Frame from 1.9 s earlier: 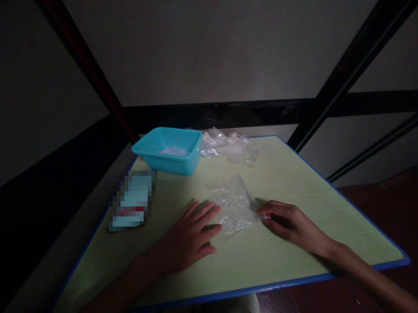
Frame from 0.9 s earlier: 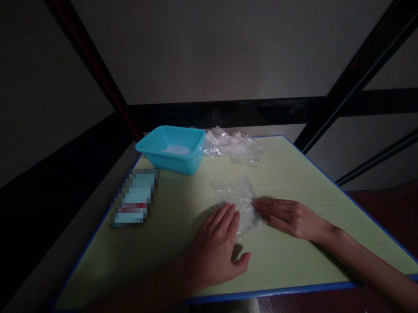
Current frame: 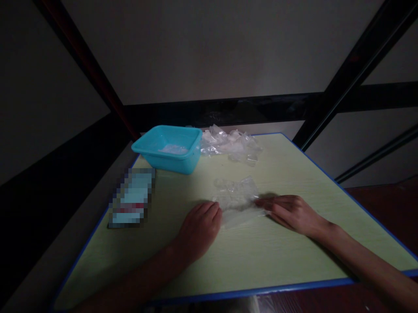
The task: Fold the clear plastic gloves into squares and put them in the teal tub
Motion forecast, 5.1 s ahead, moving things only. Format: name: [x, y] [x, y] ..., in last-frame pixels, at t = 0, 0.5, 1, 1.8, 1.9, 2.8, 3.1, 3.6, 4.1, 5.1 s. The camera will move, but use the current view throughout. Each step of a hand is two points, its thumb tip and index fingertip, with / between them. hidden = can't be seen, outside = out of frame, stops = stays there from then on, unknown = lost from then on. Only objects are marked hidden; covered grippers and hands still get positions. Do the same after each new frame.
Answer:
clear plastic glove: [238, 203] [236, 201] [238, 196] [240, 190] [239, 191] [230, 189] stops
left hand: [217, 216]/[222, 213] [221, 222]/[221, 218] [219, 208]/[218, 216] [226, 197]/[219, 201] [226, 197]/[219, 199] [214, 203]/[215, 186] [213, 205]/[215, 186] [212, 205]/[216, 188] [247, 209]/[238, 185] [246, 212]/[239, 186]
right hand: [268, 210]/[257, 208] [265, 208]/[259, 207] [265, 200]/[267, 208] [246, 181]/[255, 185] [246, 181]/[253, 182] [252, 181]/[250, 176] [252, 182]/[249, 177] [253, 182]/[249, 177] [240, 193]/[233, 177] [239, 197]/[235, 180]

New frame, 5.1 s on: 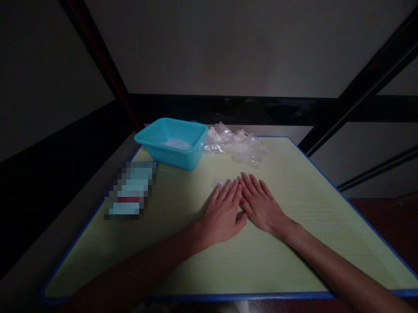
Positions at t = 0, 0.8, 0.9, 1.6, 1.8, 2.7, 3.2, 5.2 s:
clear plastic glove: [238, 187] [238, 187] [238, 187] [238, 187] [238, 187] [239, 191] [242, 194] [191, 198]
left hand: [246, 214]/[241, 187] [238, 213]/[230, 187] [237, 213]/[229, 187] [238, 213]/[229, 187] [237, 213]/[229, 187] [237, 213]/[229, 187] [240, 210]/[235, 182] unknown
right hand: [240, 198]/[237, 181] [241, 198]/[237, 180] [242, 198]/[238, 180] [255, 196]/[252, 179] [263, 198]/[257, 185] [261, 198]/[256, 198] [262, 200]/[258, 200] [208, 199]/[211, 192]

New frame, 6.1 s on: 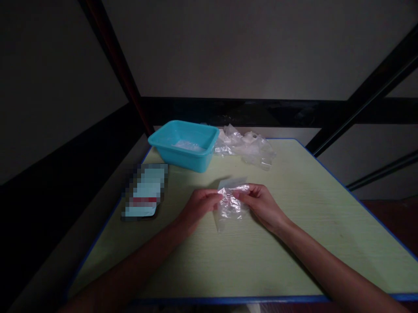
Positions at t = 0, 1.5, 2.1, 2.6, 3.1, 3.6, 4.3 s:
left hand: [227, 197]/[228, 200] [219, 192]/[221, 194] [222, 194]/[217, 184] [220, 195]/[213, 191] [222, 192]/[219, 195] [224, 195]/[215, 188] [221, 192]/[215, 185]
right hand: [230, 198]/[232, 196] [243, 196]/[237, 197] [245, 192]/[230, 188] [250, 193]/[231, 191] [245, 192]/[234, 178] [241, 192]/[234, 190] [235, 203]/[231, 190]

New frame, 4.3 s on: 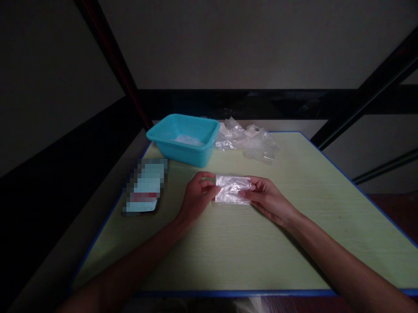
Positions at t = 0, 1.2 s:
left hand: [222, 188]/[216, 180] [226, 185]/[227, 193]
right hand: [237, 199]/[232, 185] [241, 181]/[248, 199]

